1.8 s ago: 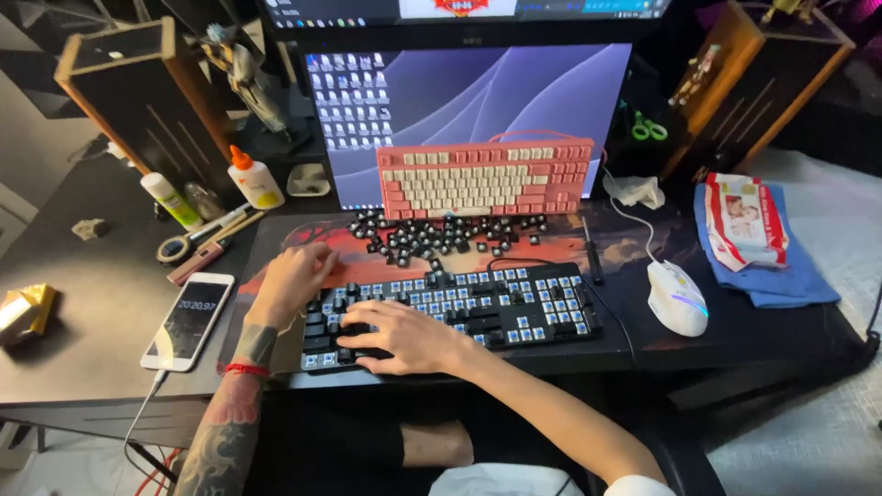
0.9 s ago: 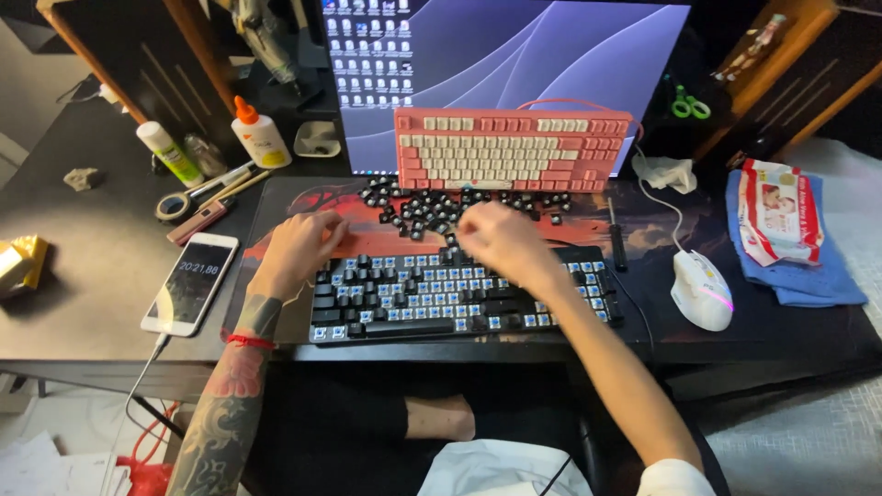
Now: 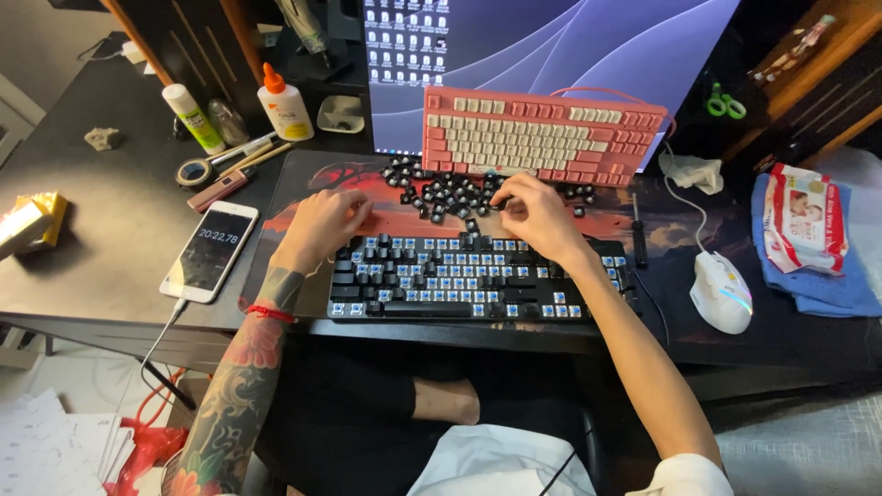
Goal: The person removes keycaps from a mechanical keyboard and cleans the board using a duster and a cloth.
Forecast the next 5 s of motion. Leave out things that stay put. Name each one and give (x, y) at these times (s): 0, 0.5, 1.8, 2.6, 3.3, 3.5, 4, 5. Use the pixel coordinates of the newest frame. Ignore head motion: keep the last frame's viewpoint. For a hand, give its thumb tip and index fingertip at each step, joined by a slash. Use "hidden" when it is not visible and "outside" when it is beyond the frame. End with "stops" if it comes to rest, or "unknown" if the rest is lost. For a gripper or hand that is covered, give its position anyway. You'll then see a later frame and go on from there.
black keycap: (498, 204) (465, 232) hidden hidden (404, 277) (427, 288) hidden hidden
left hand: (367, 206)/(364, 207) (368, 206)/(364, 205) (368, 207)/(363, 211) (367, 208)/(361, 212) (362, 204)/(361, 210) (375, 292)/(369, 285) (376, 310)/(373, 300) (357, 300)/(355, 287)
right hand: (502, 216)/(495, 205) (461, 246)/(450, 209) (349, 312)/(352, 311) (351, 308)/(353, 309) (405, 284)/(399, 270) (429, 293)/(425, 281) (420, 313)/(415, 309) (422, 313)/(417, 308)

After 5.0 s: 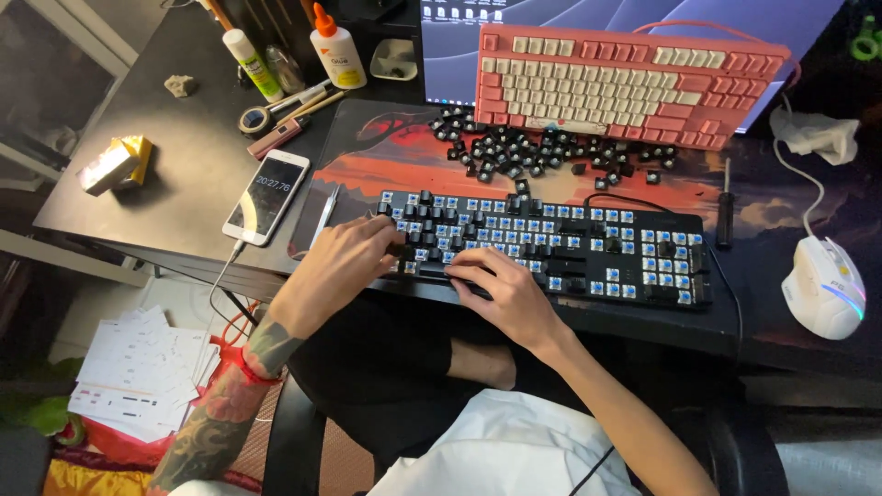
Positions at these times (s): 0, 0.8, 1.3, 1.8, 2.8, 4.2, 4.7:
left hand: (391, 259)/(391, 245) (383, 259)/(388, 248) (382, 266)/(382, 265) (377, 267)/(381, 269) (377, 276)/(389, 266) (500, 173)/(513, 142) (492, 195)/(501, 159)
right hand: (453, 279)/(448, 274) (431, 277)/(425, 269) (405, 271)/(404, 268) (407, 269)/(406, 271) (409, 280)/(406, 265) (515, 187)/(512, 161) (503, 187)/(491, 162)

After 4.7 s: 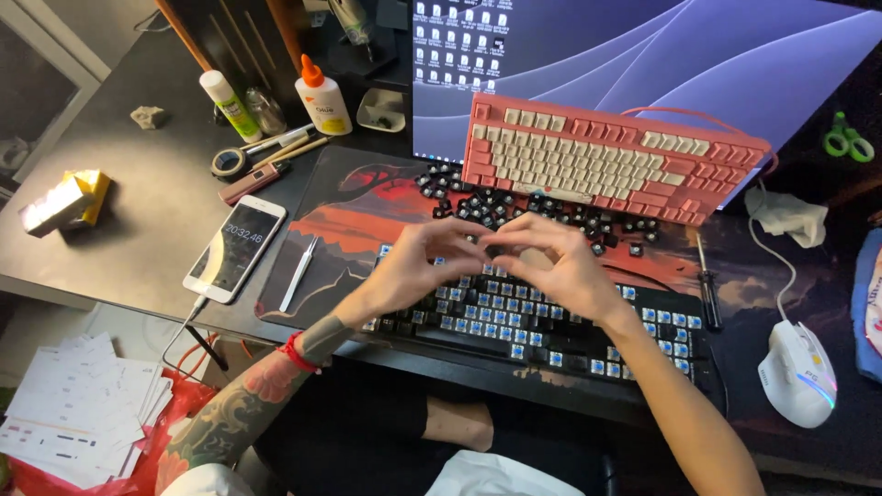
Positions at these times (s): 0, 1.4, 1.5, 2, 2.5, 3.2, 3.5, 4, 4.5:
black keycap: (489, 252) (554, 273) (551, 274) (581, 271) (580, 284) (584, 284) (580, 279) hidden hidden
left hand: (484, 274)/(493, 235) (449, 279)/(450, 254) (447, 280)/(450, 254) (449, 278)/(449, 254) (446, 279)/(447, 254) (451, 275)/(449, 254) (449, 275)/(448, 255) (443, 258)/(448, 256) (449, 333)/(456, 239)
right hand: (495, 266)/(483, 240) (564, 280)/(553, 265) (564, 282)/(552, 269) (592, 280)/(581, 264) (591, 297)/(583, 284) (595, 286)/(591, 289) (593, 284)/(586, 284) (587, 292)/(591, 294) (603, 340)/(590, 283)

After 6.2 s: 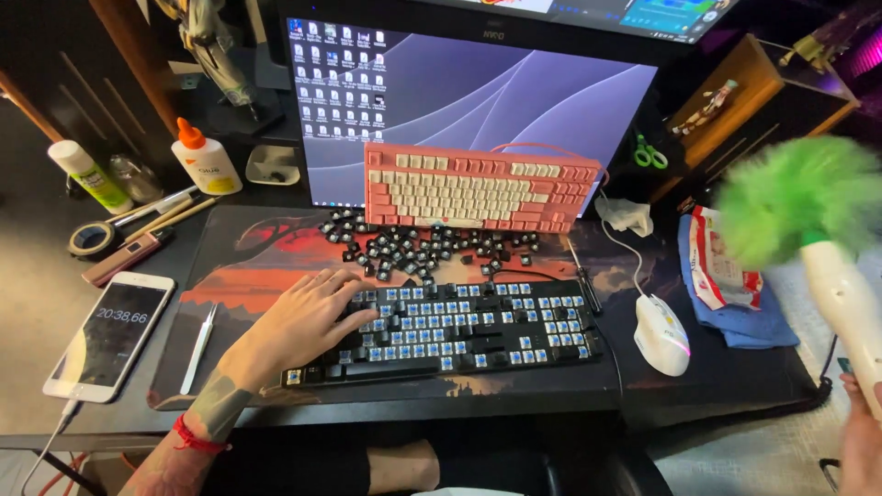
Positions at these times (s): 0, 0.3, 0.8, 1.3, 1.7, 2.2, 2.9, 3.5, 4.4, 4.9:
green fluffy duster with white handle: (824, 262) (749, 264) (616, 353) (610, 367) (601, 327) (562, 355) (452, 295) (368, 305) (348, 311) (418, 326)
left hand: (372, 315)/(370, 290) (373, 315)/(369, 288) (375, 316)/(368, 294) (375, 318)/(370, 291) (372, 320)/(370, 291) (363, 303)/(369, 297) (288, 244)/(352, 258) (257, 224)/(327, 250) (208, 214)/(274, 219) (209, 221)/(276, 228)
right hand: (870, 373)/(873, 362) (827, 380)/(825, 366) (755, 386)/(734, 373) (745, 374)/(725, 369) (729, 358)/(721, 359) (698, 357)/(684, 351) (559, 323)/(567, 302) (470, 316)/(473, 290) (468, 342)/(468, 315) (533, 317)/(530, 297)

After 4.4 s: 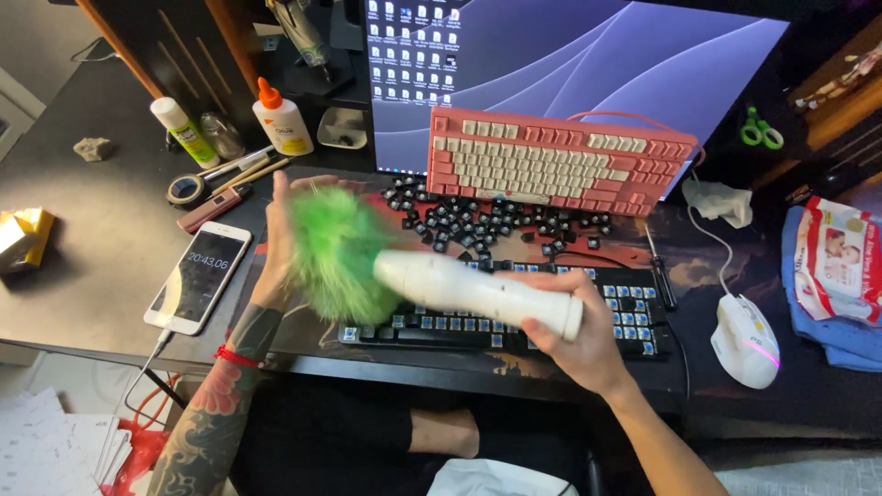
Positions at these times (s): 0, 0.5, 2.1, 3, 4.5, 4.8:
green fluffy duster with white handle: (408, 274) (475, 297) outside stops
black keycap: hidden hidden hidden hidden (575, 227) (601, 257)
left hand: (282, 170)/(341, 180) (283, 177)/(343, 189) (400, 248)/(395, 252) (411, 257)/(409, 259) (326, 205)/(325, 251) (327, 198)/(316, 248)
right hand: (525, 319)/(526, 292) (598, 301)/(597, 280) outside (734, 264)/(723, 252) (585, 234)/(574, 212) (606, 265)/(598, 251)

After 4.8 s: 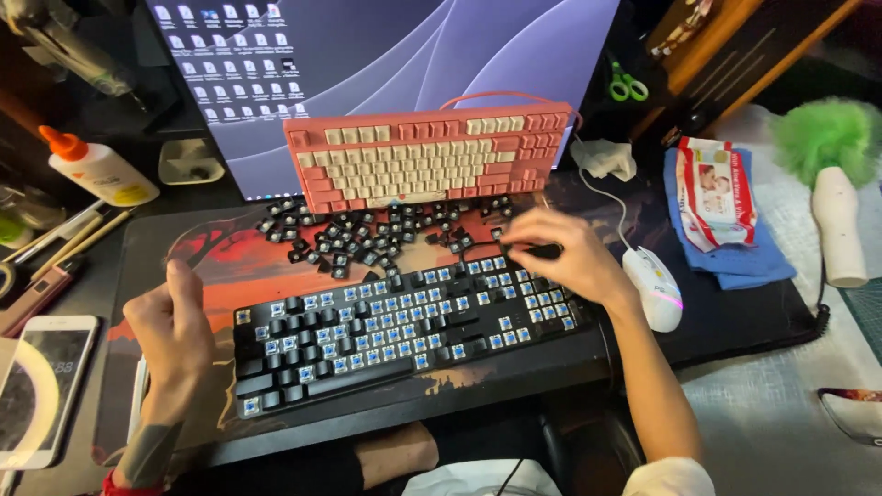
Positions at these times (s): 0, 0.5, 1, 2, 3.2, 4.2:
black keycap: (504, 249) (534, 287) (530, 292) hidden hidden hidden
left hand: (174, 262)/(176, 325) (203, 270)/(193, 336) (210, 272)/(207, 335) (228, 271)/(214, 326) (258, 265)/(259, 289) (291, 283)/(284, 305)
right hand: (512, 257)/(501, 245) (537, 297)/(531, 282) (532, 299)/(530, 296) (562, 305)/(531, 285) (538, 297)/(527, 278) (380, 273)/(374, 276)

